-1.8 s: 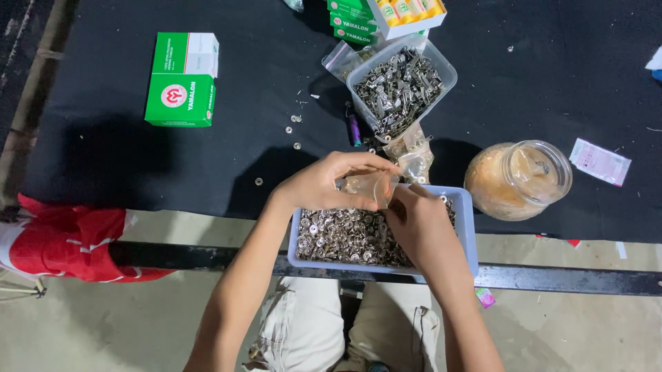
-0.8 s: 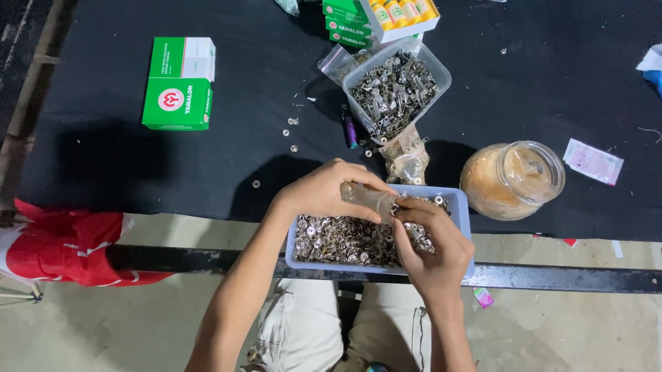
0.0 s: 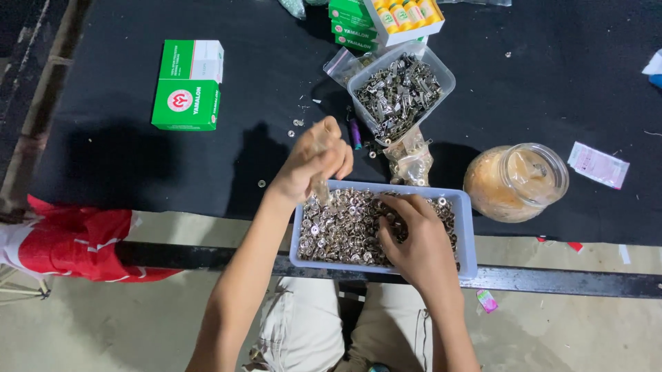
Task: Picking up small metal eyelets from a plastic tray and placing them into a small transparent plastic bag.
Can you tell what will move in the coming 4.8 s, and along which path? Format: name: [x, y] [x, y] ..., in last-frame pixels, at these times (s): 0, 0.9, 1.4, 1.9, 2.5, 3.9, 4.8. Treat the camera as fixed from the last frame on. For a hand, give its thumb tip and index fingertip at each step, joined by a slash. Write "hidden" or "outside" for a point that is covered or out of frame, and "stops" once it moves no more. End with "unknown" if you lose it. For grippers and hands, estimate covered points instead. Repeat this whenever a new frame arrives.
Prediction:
small transparent plastic bag: [319, 170] [368, 195] [363, 194] [360, 189] [367, 208] [373, 205] [366, 198]
left hand: [332, 151]/[336, 141] [373, 194]/[395, 193] [370, 183]/[396, 188] [361, 168]/[392, 183] [372, 225]/[396, 206] [376, 220]/[399, 197] [374, 197]/[396, 205]
right hand: [383, 221]/[379, 197] [417, 207]/[417, 203] [414, 209]/[408, 198] [392, 209]/[387, 204] [390, 218]/[387, 214] [401, 214]/[403, 211] [394, 218]/[385, 196]

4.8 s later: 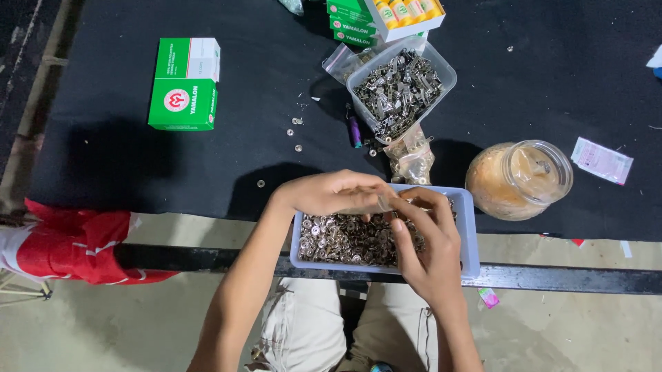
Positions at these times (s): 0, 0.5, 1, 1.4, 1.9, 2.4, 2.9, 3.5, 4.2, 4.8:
small transparent plastic bag: [368, 199] [360, 181] [369, 196] [371, 195] [370, 197] [364, 192] [366, 194] [367, 202] [373, 229] [365, 215]
left hand: [376, 199]/[398, 206] [364, 168]/[392, 175] [384, 223]/[403, 188] [386, 218]/[403, 190] [392, 217]/[399, 189] [381, 200]/[395, 187] [381, 202]/[391, 193] [399, 216]/[406, 186] [383, 252]/[391, 202] [377, 232]/[373, 213]
right hand: [397, 220]/[388, 198] [385, 224]/[379, 213] [396, 219]/[396, 210] [390, 224]/[392, 208] [389, 222]/[392, 207] [396, 222]/[392, 209] [387, 227]/[385, 209] [397, 219]/[394, 206] [397, 225]/[402, 216] [414, 221]/[403, 210]

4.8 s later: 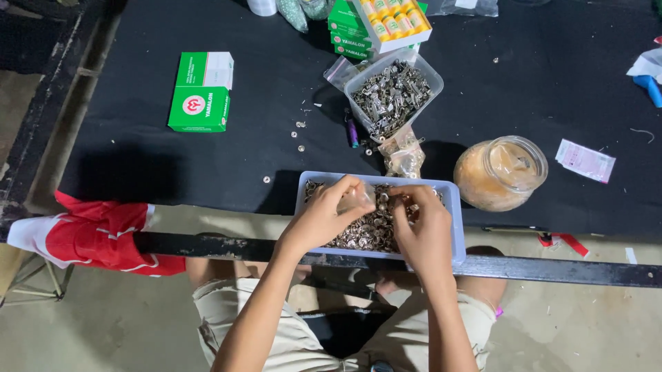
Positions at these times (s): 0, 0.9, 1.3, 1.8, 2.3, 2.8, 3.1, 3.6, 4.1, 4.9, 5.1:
small transparent plastic bag: [357, 197] [351, 186] [350, 192] [365, 196] [360, 201] [351, 188] [350, 182] [347, 187] [352, 198] [362, 207] [361, 205]
left hand: [367, 212]/[364, 196] [360, 200]/[350, 182] [368, 201]/[369, 190] [354, 195]/[379, 176] [375, 209]/[383, 187] [360, 187]/[366, 174] [355, 179]/[365, 183] [364, 189]/[360, 172] [365, 200]/[366, 185] [375, 217]/[383, 187] [376, 216]/[383, 187]
right hand: [400, 202]/[390, 193] [389, 218]/[377, 201] [393, 209]/[387, 196] [393, 203]/[389, 201] [394, 200]/[386, 198] [368, 216]/[369, 198] [368, 212]/[367, 198] [384, 205]/[380, 189] [381, 207]/[377, 199] [392, 201]/[391, 189] [388, 203]/[391, 194]

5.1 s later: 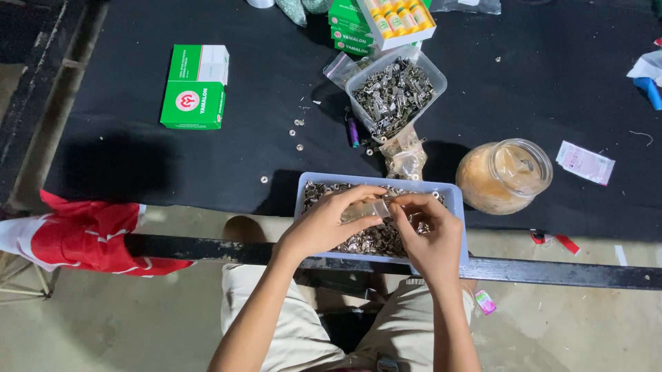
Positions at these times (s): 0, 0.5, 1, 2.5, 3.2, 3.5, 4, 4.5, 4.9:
small transparent plastic bag: [364, 211] [360, 187] [359, 189] [358, 191] [359, 191] [362, 194] [363, 197] [364, 205] [352, 186]
left hand: [380, 222]/[386, 192] [353, 187]/[365, 176] [365, 189]/[370, 178] [366, 197]/[368, 181] [370, 193]/[371, 180] [371, 197]/[374, 184] [370, 201]/[376, 185] [380, 216]/[383, 189] [364, 188]/[359, 176]
right hand: [391, 207]/[394, 199] [391, 203]/[386, 193] [392, 204]/[386, 192] [401, 203]/[402, 191] [396, 205]/[393, 194] [391, 206]/[391, 197] [387, 209]/[389, 195] [386, 204]/[389, 202] [359, 236]/[375, 196]

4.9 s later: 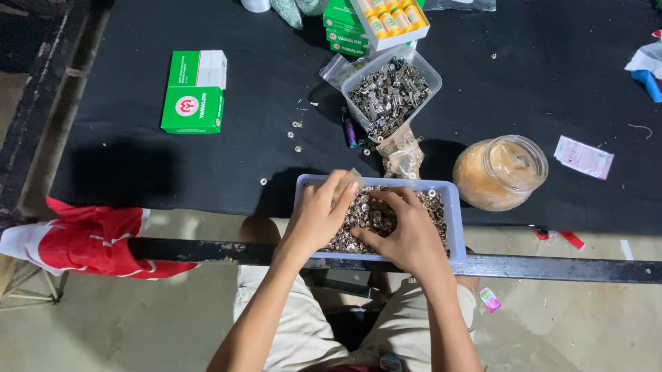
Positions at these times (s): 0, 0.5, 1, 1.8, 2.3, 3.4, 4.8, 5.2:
small transparent plastic bag: [349, 185] [357, 195] [358, 193] [359, 193] [360, 195] [358, 200] [354, 210] [351, 205]
round metal eyelet: hidden hidden [378, 212] [382, 198] [382, 197] [376, 199] hidden hidden
left hand: [360, 187]/[356, 175] [360, 192]/[367, 186] [359, 192]/[369, 185] [359, 191]/[371, 178] [364, 192]/[374, 178] [365, 200]/[372, 185] [358, 217]/[370, 189] [361, 208]/[371, 196]
right hand: [355, 234]/[371, 195] [368, 214]/[373, 198] [387, 216]/[378, 192] [388, 210]/[382, 187] [384, 211]/[385, 188] [379, 212]/[377, 200] [371, 214]/[370, 202] [380, 214]/[376, 199]

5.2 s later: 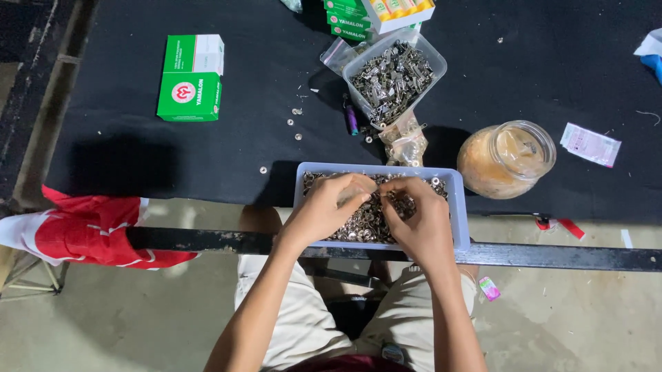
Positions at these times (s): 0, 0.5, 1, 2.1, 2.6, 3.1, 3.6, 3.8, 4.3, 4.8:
left hand: [364, 195]/[375, 184] [367, 194]/[376, 181] [376, 196]/[382, 179] [367, 190]/[373, 177] [361, 185]/[366, 170] [369, 198]/[380, 177] [376, 218]/[381, 195] [376, 216]/[379, 195] [379, 213]/[381, 199] [377, 210]/[380, 198]
right hand: [384, 201]/[380, 187] [375, 201]/[374, 191] [388, 190]/[388, 185] [371, 209]/[372, 187] [364, 211]/[361, 197] [396, 191]/[398, 185] [378, 204]/[382, 187] [375, 210]/[381, 193] [377, 203]/[378, 191] [385, 204]/[380, 193]

